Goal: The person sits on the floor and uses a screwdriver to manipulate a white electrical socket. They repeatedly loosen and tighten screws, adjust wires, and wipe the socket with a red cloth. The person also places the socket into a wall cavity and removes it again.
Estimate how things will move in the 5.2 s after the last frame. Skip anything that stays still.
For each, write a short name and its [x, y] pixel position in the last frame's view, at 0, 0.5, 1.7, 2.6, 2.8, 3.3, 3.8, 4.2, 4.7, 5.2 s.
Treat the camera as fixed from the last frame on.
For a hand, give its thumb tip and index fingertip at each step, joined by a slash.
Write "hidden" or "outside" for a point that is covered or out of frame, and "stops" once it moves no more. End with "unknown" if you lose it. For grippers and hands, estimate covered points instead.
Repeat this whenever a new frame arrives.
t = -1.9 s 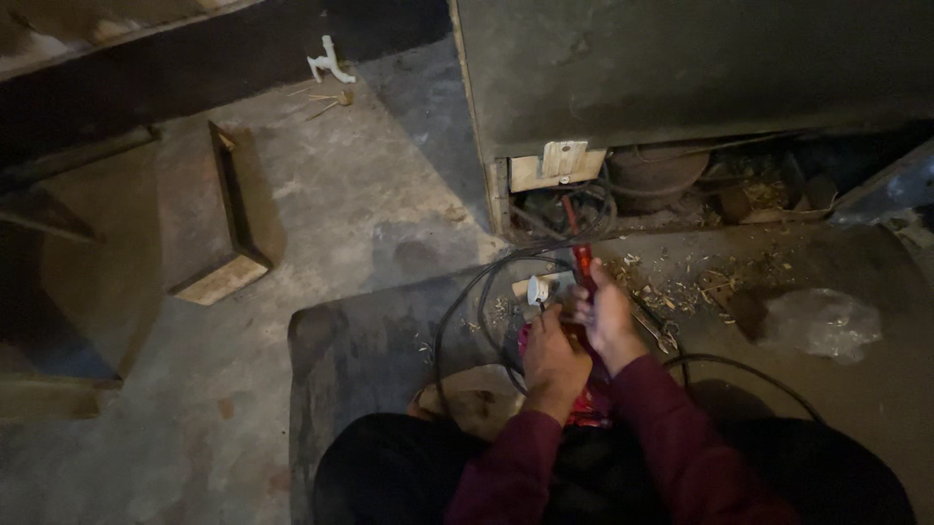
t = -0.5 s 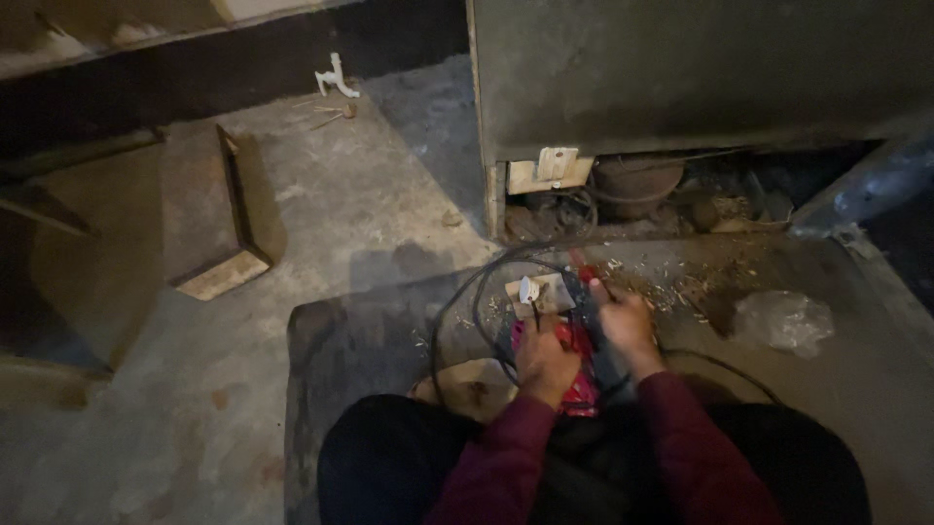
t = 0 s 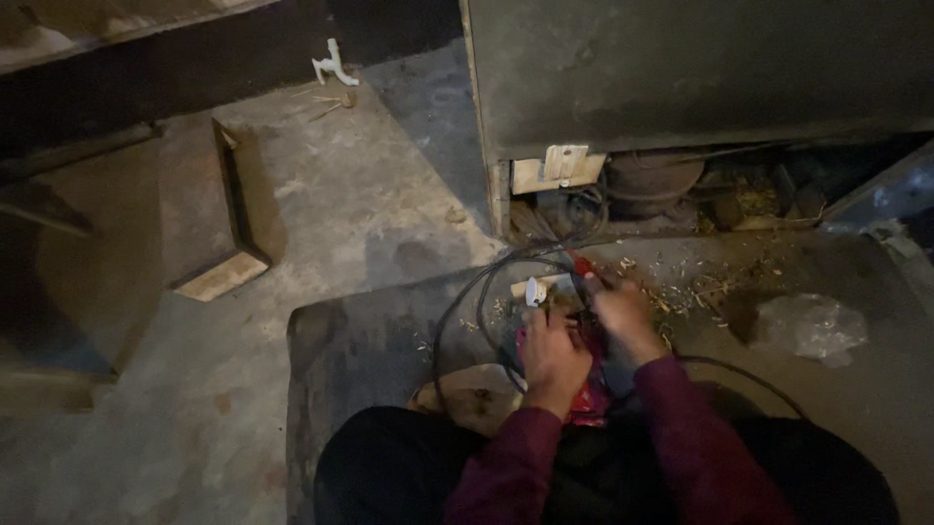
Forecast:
red-handled screwdriver-like tool: [587, 274] [635, 326] [635, 326] [635, 326] [635, 326] [635, 326] [635, 326] [635, 326] [635, 326] hidden
black power cable: [527, 254] [527, 254] [551, 250] [552, 252] [548, 252] [548, 252] [555, 239] [554, 246] [549, 243] [545, 244]
left hand: [574, 340]/[563, 311] [554, 359]/[545, 331] [563, 341]/[554, 300] [566, 350]/[555, 313] [567, 354]/[557, 309] [566, 341]/[560, 305] [564, 345]/[560, 310] [568, 341]/[564, 314] [572, 334]/[567, 303] [570, 336]/[564, 306]
right hand: [589, 275]/[595, 296] [675, 318]/[680, 338] [595, 234]/[589, 242] [621, 257]/[606, 255] [628, 248]/[610, 238] [624, 262]/[630, 251] [584, 238]/[599, 200] [579, 243]/[571, 205] [567, 253]/[567, 202] [581, 243]/[559, 205]

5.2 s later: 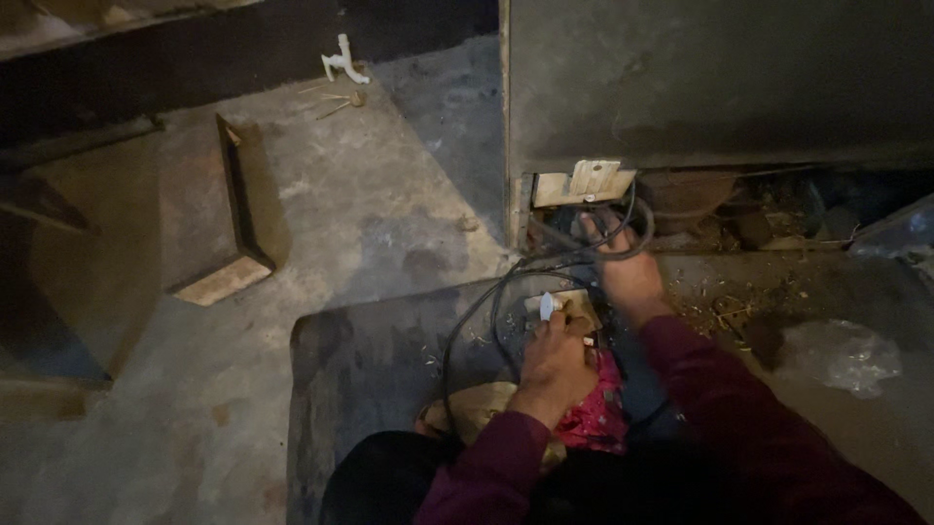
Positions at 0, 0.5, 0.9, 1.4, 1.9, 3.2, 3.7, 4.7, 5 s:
red-handled screwdriver-like tool: hidden hidden hidden hidden [622, 319] [680, 369] [654, 365] stops
white electrical plug: [549, 306] [547, 306] [548, 306] [548, 306] [552, 312] [563, 314] [592, 324] [575, 313] [575, 313]
black power cable: [566, 258] [559, 258] [555, 259] [553, 256] [547, 269] stops
left hand: [591, 358]/[584, 324] [596, 354]/[585, 326] [596, 356]/[587, 328] [597, 358]/[589, 326] [580, 384]/[574, 341] [573, 400]/[557, 347] [581, 402]/[591, 364] [534, 336]/[526, 330] [552, 319]/[555, 314]
right hand: [603, 256]/[581, 216] [587, 249]/[576, 213] [569, 260]/[578, 219] [552, 269]/[557, 233] [602, 334]/[625, 318] [652, 360]/[668, 350] [626, 377]/[642, 368] [622, 386]/[638, 376] [623, 371]/[651, 364]

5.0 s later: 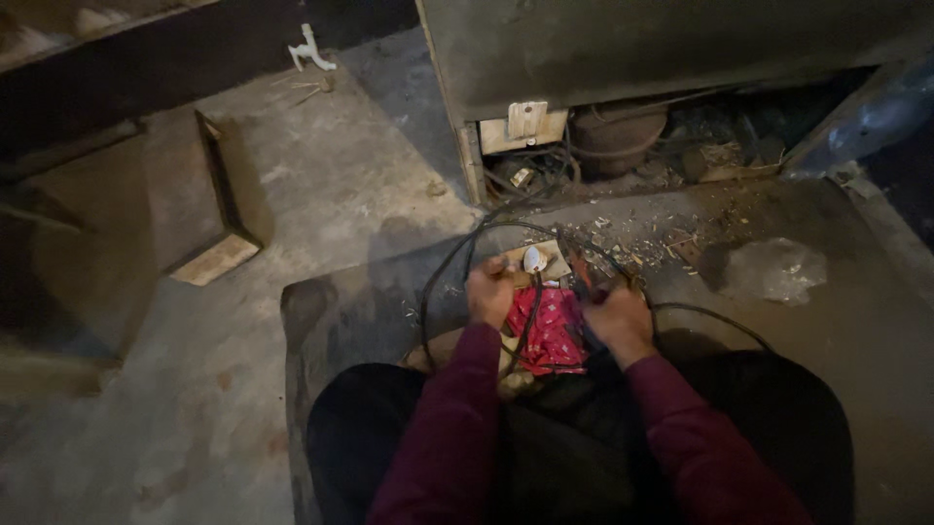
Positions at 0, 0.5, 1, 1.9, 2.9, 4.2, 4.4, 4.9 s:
red-handled screwdriver-like tool: [582, 273] [560, 279] [557, 279] [541, 292] [545, 296] [593, 298] [638, 288] [593, 300]
left hand: [512, 264]/[515, 260] [515, 265]/[509, 256] [503, 263]/[498, 263] [483, 267]/[478, 247] [484, 261]/[482, 245] [492, 262]/[488, 250] [517, 272]/[519, 264] [553, 303]/[541, 286]
right hand: [577, 302]/[605, 296] [569, 309]/[579, 299] [568, 311]/[578, 298] [563, 328]/[571, 315] [571, 329]/[580, 318] [603, 323]/[605, 317] [652, 316]/[663, 311] [608, 332]/[612, 318]

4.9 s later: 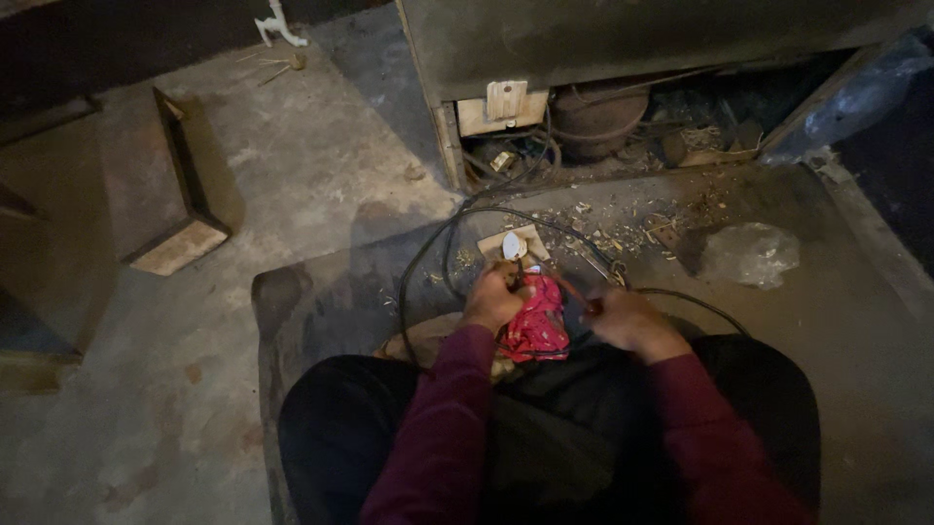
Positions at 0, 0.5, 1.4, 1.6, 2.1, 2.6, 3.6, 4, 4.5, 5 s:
red-handled screwdriver-like tool: [571, 289] [579, 284] [584, 280] [599, 268] [571, 267] [580, 255] [579, 257] [567, 256] [581, 272] [581, 272]
white electrical plug: [512, 246] [495, 238] [490, 238] [492, 240] [495, 244] [497, 242] [496, 241] [496, 245] stops
red patterned cloth: [534, 319] [534, 319] [534, 319] [534, 319] [534, 319] [534, 319] [534, 319] [534, 319] [504, 291] [511, 315]
left hand: [530, 293]/[519, 275] [501, 274]/[491, 267] [506, 289]/[502, 254] [509, 288]/[511, 252] [512, 278]/[500, 246] [515, 281]/[504, 244] [541, 274]/[503, 228] [539, 289]/[510, 237] [564, 332]/[535, 289] [527, 336]/[516, 299]
right hand: [585, 320]/[589, 306] [592, 310]/[593, 294] [598, 307]/[601, 299] [606, 304]/[616, 305] [578, 299]/[586, 276] [578, 284]/[592, 261] [582, 291]/[594, 262] [578, 285]/[596, 254] [542, 308]/[545, 296] [543, 330]/[550, 315]

